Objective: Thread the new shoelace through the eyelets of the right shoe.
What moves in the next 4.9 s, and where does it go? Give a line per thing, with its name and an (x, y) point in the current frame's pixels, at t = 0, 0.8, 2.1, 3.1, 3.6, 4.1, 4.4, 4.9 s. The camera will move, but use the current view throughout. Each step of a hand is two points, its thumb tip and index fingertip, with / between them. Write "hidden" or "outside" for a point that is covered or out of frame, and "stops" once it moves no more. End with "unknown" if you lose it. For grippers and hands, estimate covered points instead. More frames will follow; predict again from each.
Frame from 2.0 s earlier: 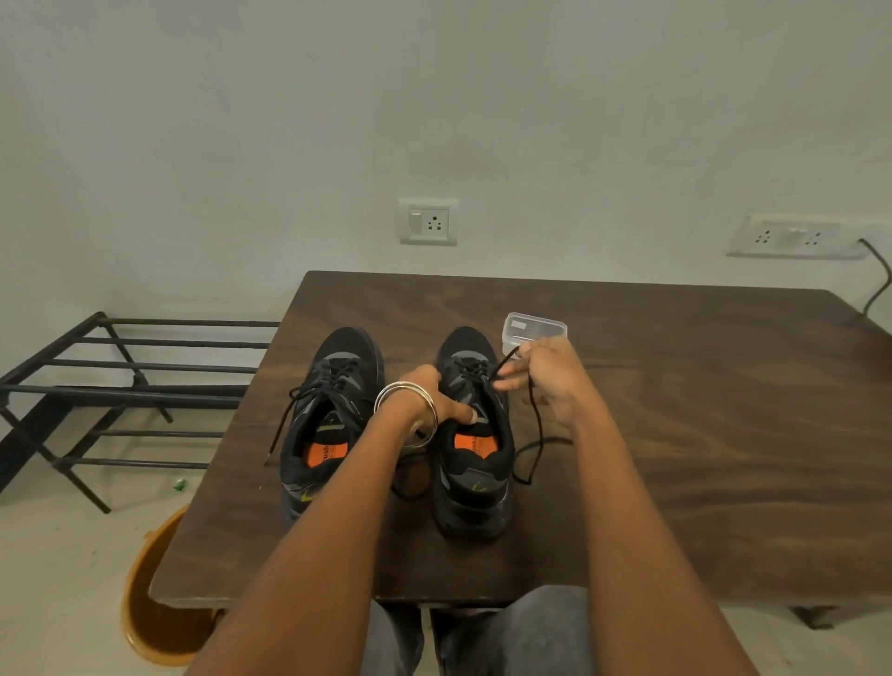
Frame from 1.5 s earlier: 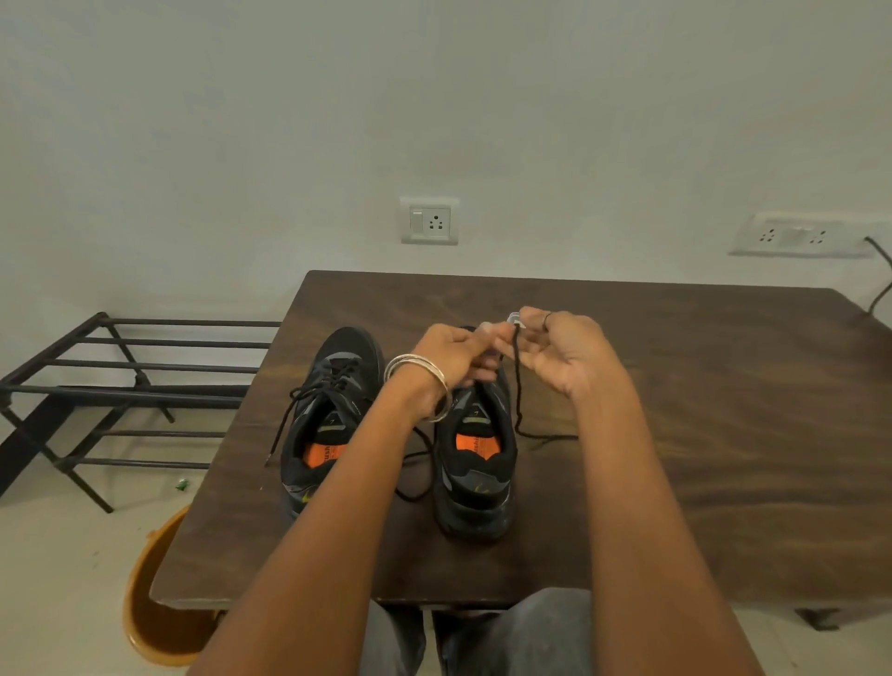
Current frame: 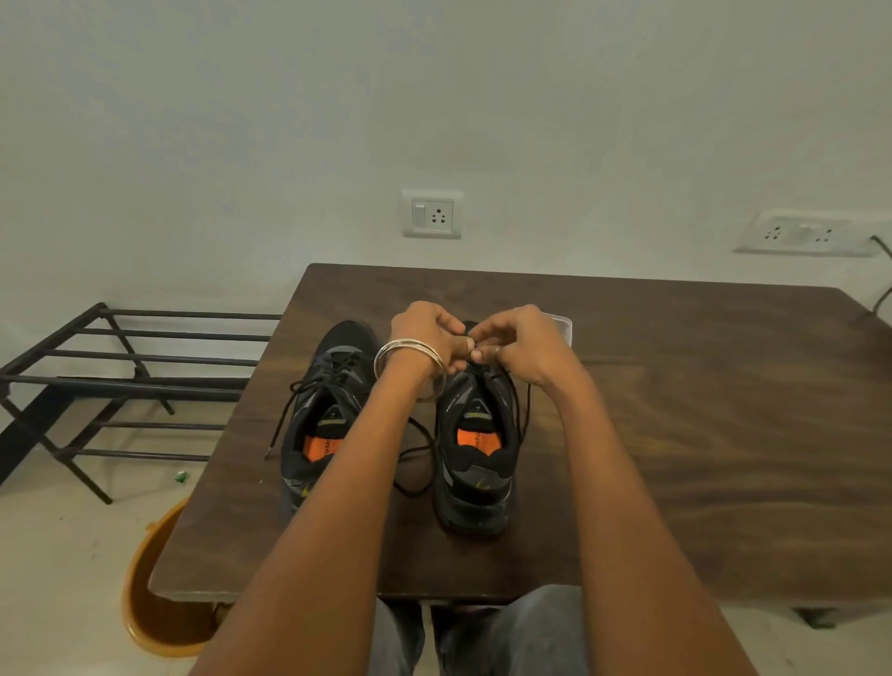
black shoelace: (495, 362) (488, 391) (470, 391) (431, 342) (448, 371) (440, 335) (450, 355) (450, 348)
left hand: (468, 345)/(459, 333) (464, 390)/(462, 378) (460, 373)/(457, 382) (382, 284)/(395, 283) (443, 362)/(432, 375) (402, 278)/(422, 282) (459, 326)/(458, 323) (436, 337)/(451, 350)
right hand: (475, 358)/(470, 339) (479, 381)/(480, 384) (473, 383)/(473, 388) (463, 409)/(495, 351) (467, 408)/(499, 340) (465, 409)/(495, 346) (458, 412)/(481, 340) (464, 416)/(473, 360)

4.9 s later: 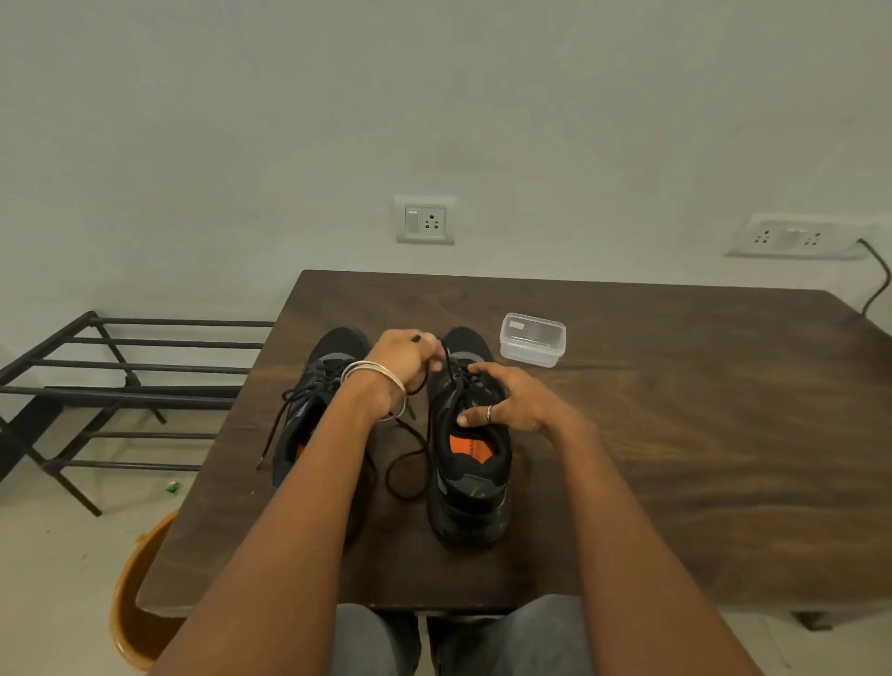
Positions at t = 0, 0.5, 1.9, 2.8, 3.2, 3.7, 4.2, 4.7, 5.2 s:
black shoelace: (443, 354) (427, 374) (446, 345) (484, 342) (456, 339) (476, 355) (473, 386) (477, 386) (486, 390)
left hand: (429, 343)/(444, 356) (438, 318)/(439, 343) (442, 282)/(446, 287) (475, 335)/(479, 328) (420, 327)/(414, 345) (474, 352)/(477, 348) (469, 379)/(468, 385) (481, 381)/(469, 387) (480, 399)/(470, 397)
right hand: (458, 422)/(466, 366) (460, 420)/(466, 364) (493, 332)/(483, 329) (487, 332)/(487, 334) (532, 358)/(516, 359) (484, 344)/(492, 351) (484, 399)/(486, 399) (490, 405)/(491, 407) (503, 398)/(491, 408)

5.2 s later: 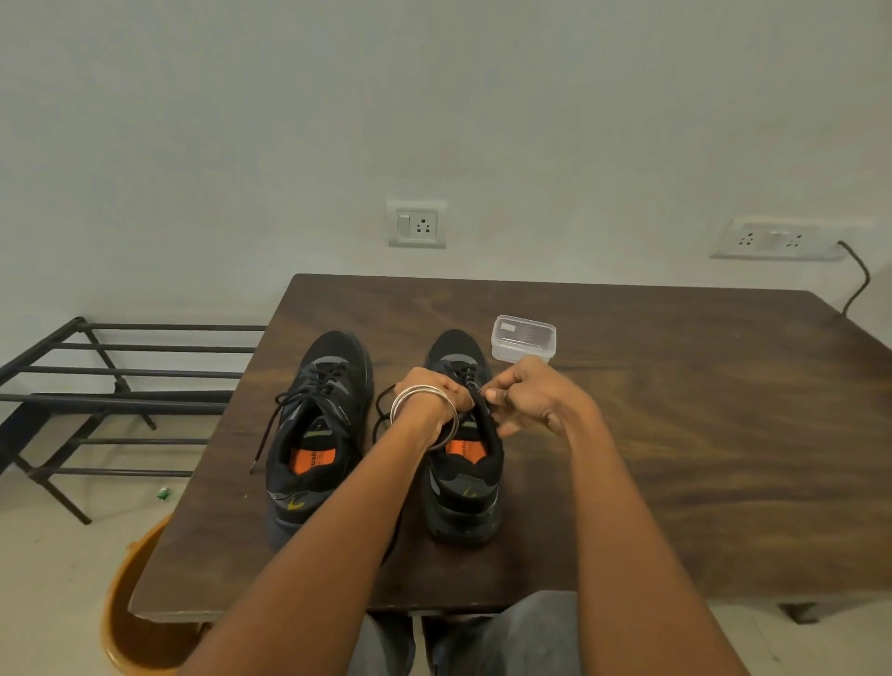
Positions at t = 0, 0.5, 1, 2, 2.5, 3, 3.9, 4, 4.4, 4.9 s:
black shoelace: (478, 392) (489, 387) (525, 363) (487, 397) (516, 371) (513, 363) (476, 369) (483, 370) (485, 379) (474, 401)
left hand: (473, 401)/(462, 399) (476, 405)/(453, 389) (472, 418)/(433, 406) (467, 413)/(440, 386) (464, 415)/(441, 395) (500, 349)/(510, 375) (457, 354)/(452, 344) (456, 350)/(447, 353) (456, 355)/(447, 353) (457, 399)/(448, 387)
right hand: (495, 399)/(483, 409) (503, 369)/(499, 379) (591, 269)/(582, 267) (476, 398)/(477, 401) (512, 366)/(523, 377) (523, 300)/(513, 317) (465, 359)/(462, 355) (481, 360)/(475, 358) (470, 371)/(468, 370) (472, 394)/(470, 392)

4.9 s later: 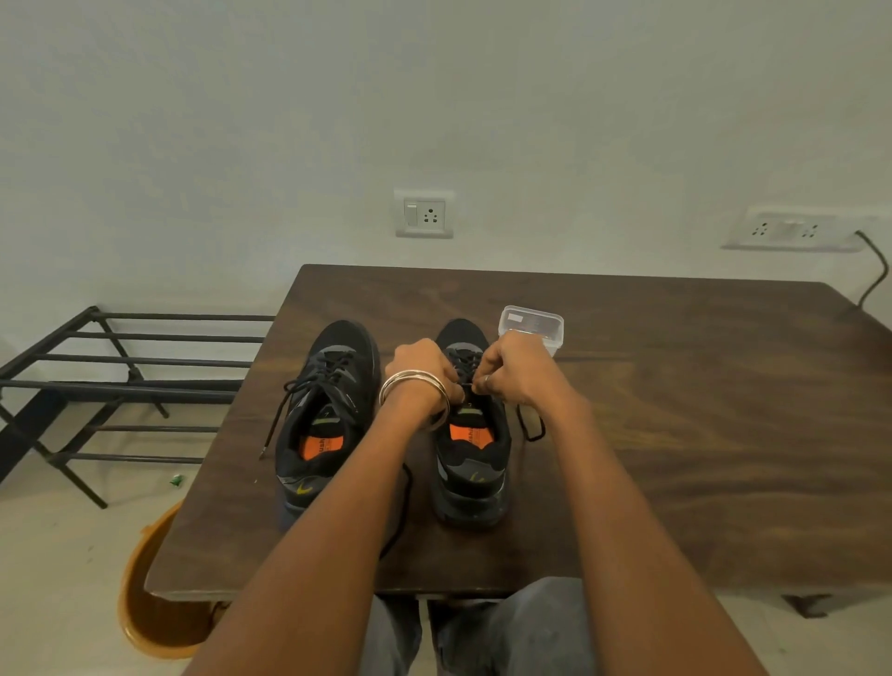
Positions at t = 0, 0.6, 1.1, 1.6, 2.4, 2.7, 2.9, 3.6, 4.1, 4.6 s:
black shoelace: (481, 390) (465, 391) (463, 390) (434, 338) (446, 351) (429, 337) (427, 339) (432, 383) (448, 335) (447, 320)
left hand: (464, 388)/(455, 376) (460, 397)/(454, 387) (448, 386)/(449, 387) (399, 292)/(409, 286) (428, 331)/(440, 337) (388, 267)/(383, 266) (368, 246)/(395, 263) (431, 382)/(419, 381) (451, 279)/(460, 292) (397, 305)/(401, 298)
right hand: (479, 383)/(477, 382) (469, 385)/(465, 386) (458, 400)/(466, 392) (469, 417)/(480, 347) (470, 420)/(469, 357) (462, 423)/(465, 360) (460, 424)/(464, 360) (465, 420)/(467, 356) (473, 322)/(463, 339) (529, 332)/(531, 336)

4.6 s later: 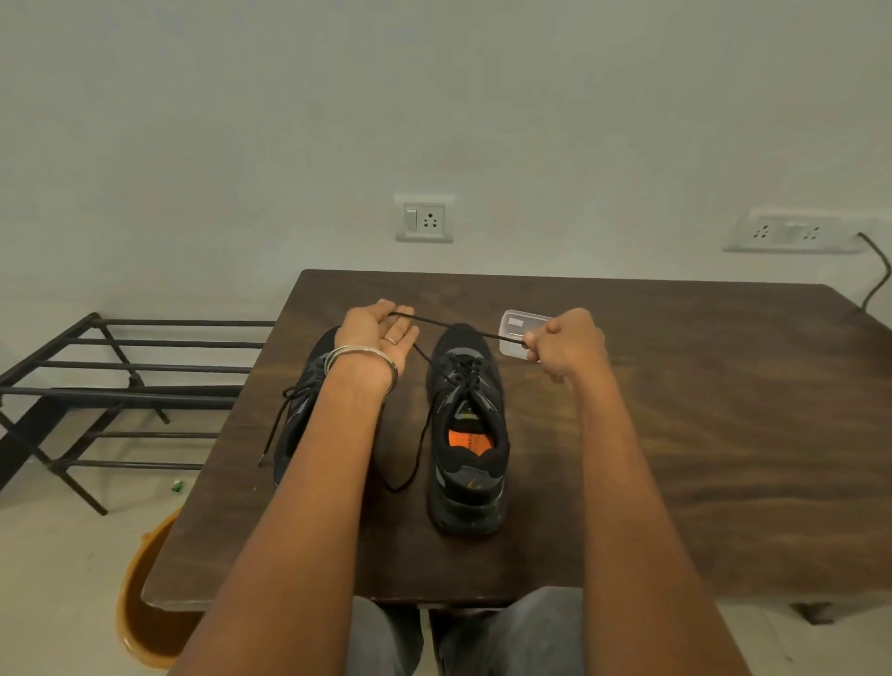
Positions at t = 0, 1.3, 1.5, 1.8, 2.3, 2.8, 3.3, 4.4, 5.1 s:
black shoelace: (446, 325) (465, 354) (468, 367) (472, 383) (480, 387) (490, 391) (508, 369) (533, 398) (486, 391)
left hand: (395, 310)/(399, 304) (452, 356)/(454, 341) (469, 363)/(472, 354) (468, 387)/(470, 389) (476, 390)/(471, 392) (488, 407)/(465, 396) (461, 417)/(453, 385) (454, 417)/(444, 384) (447, 396)/(447, 391)
right hand: (529, 337)/(531, 340) (491, 352)/(486, 352) (480, 354)/(487, 345) (468, 418)/(488, 394) (487, 407)/(489, 398) (500, 394)/(493, 397) (549, 343)/(535, 346) (543, 381)/(549, 379) (513, 388)/(516, 383)

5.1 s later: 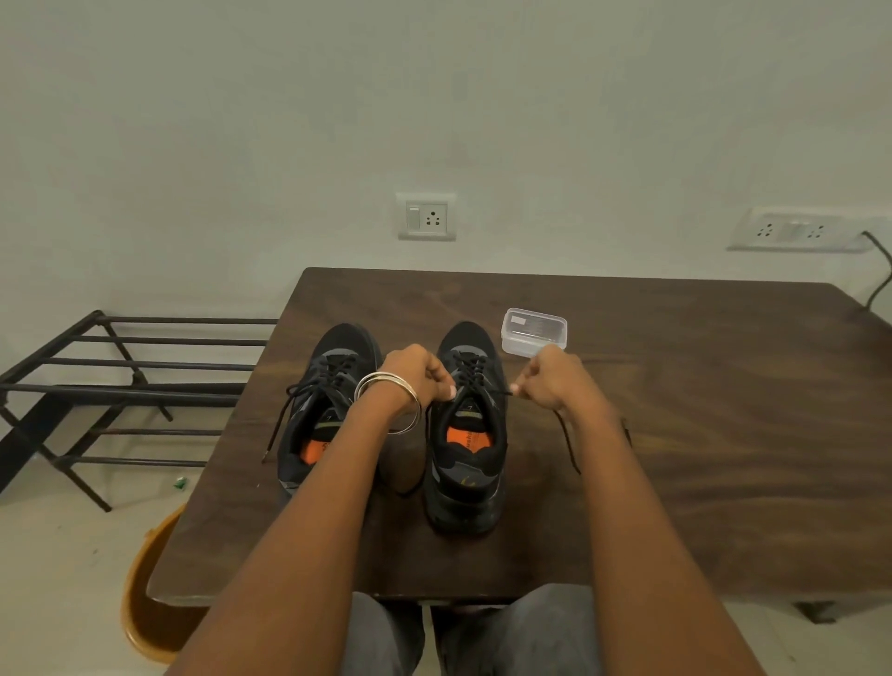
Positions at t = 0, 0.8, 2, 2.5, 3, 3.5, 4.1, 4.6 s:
black shoelace: (488, 389) (476, 387) (474, 377) (473, 376) (485, 365) (479, 366) (471, 385) (472, 390)
left hand: (450, 394)/(450, 388) (432, 371)/(431, 372) (469, 364)/(474, 311) (470, 364)/(467, 364) (468, 345)/(459, 362) (469, 351)/(464, 365) (424, 384)/(412, 386) (445, 392)/(446, 394)
right hand: (515, 386)/(519, 381) (519, 396)/(519, 396) (477, 373)/(479, 335) (467, 389)/(475, 387) (509, 345)/(501, 324) (482, 348)/(495, 344) (527, 386)/(523, 388) (487, 410)/(490, 408)

